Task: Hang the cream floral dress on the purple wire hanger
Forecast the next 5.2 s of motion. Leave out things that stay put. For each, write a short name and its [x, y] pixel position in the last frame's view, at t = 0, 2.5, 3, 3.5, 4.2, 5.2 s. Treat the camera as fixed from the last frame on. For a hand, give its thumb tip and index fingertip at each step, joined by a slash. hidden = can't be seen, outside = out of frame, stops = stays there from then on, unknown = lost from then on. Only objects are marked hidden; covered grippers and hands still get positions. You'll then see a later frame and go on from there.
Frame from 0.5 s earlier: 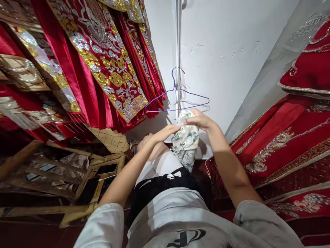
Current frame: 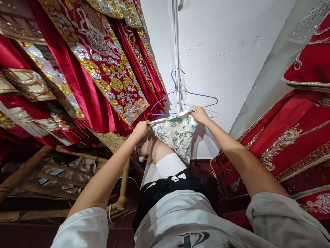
cream floral dress: [177, 135] [161, 154] [183, 121] [174, 123] [178, 121] [180, 127]
purple wire hanger: [181, 101] hidden [177, 90] [177, 99] stops

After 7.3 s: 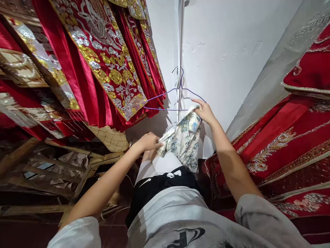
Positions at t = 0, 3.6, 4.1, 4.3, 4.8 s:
cream floral dress: [183, 138] [178, 117] [171, 130] [170, 127] [178, 125]
right hand: [193, 110]/[189, 102] [199, 128]/[183, 123] [172, 140]/[176, 151] [175, 137]/[179, 147] [174, 141]/[176, 151]

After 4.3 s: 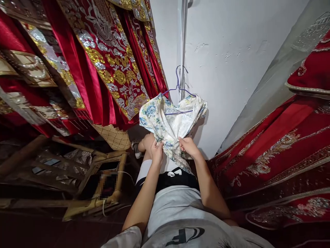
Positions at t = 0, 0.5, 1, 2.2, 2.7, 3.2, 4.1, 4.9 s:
cream floral dress: [172, 127] [179, 125] [179, 131] [182, 128] [165, 122] [179, 132] [188, 143] [174, 133]
left hand: [165, 142]/[161, 139] [179, 151]/[180, 149] [177, 147]/[177, 149] [174, 102]/[175, 104] unknown
right hand: [176, 137]/[180, 147] [175, 141]/[177, 151] [177, 112]/[179, 115] [174, 102]/[174, 114] [175, 126]/[175, 135] [179, 136]/[181, 145] [178, 114]/[175, 120] [188, 107]/[184, 107]

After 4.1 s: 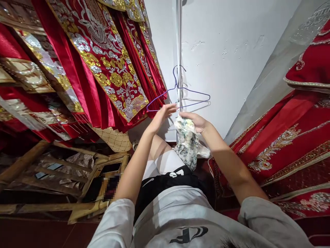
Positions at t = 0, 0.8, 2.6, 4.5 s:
cream floral dress: [188, 142] [174, 132] [183, 128] [187, 122]
purple wire hanger: [178, 96] [178, 96] [178, 96] [189, 88]
left hand: [166, 105]/[178, 107] [154, 133]/[147, 133] [155, 101]/[154, 107] [173, 130]/[174, 130]
right hand: [176, 114]/[174, 120] [187, 106]/[183, 106] [200, 107]/[193, 108] [196, 104]/[208, 88]

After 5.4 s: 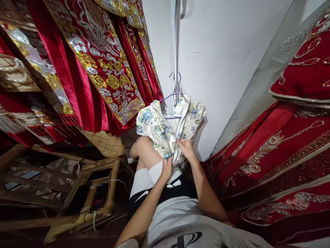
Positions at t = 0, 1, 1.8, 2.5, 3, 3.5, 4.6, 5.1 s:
cream floral dress: [170, 131] [174, 125] [174, 127] [176, 127] [180, 128] [173, 126] [187, 158] [175, 136]
left hand: [171, 156]/[173, 156] [176, 150]/[176, 149] [175, 152]/[175, 151] [177, 153]/[177, 156] [183, 103]/[183, 104] [135, 123]/[138, 122] [181, 145]/[181, 152] [148, 130]/[147, 131]
right hand: [178, 139]/[181, 143] [175, 144]/[178, 151] [174, 151]/[177, 152] [182, 97]/[183, 102] [181, 101]/[183, 108] [173, 134]/[174, 138] [184, 146]/[181, 144] [193, 114]/[187, 111]

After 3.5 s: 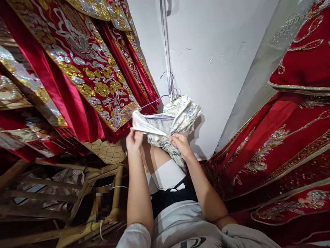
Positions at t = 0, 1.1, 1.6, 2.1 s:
cream floral dress: [170, 127] [187, 160] [174, 137] [169, 132]
left hand: [133, 128]/[134, 127] [180, 147]/[181, 154] [146, 134]/[145, 135] [148, 121]/[142, 123]
right hand: [170, 136]/[172, 141] [182, 148]/[179, 147] [191, 114]/[184, 112] [184, 114]/[182, 114]

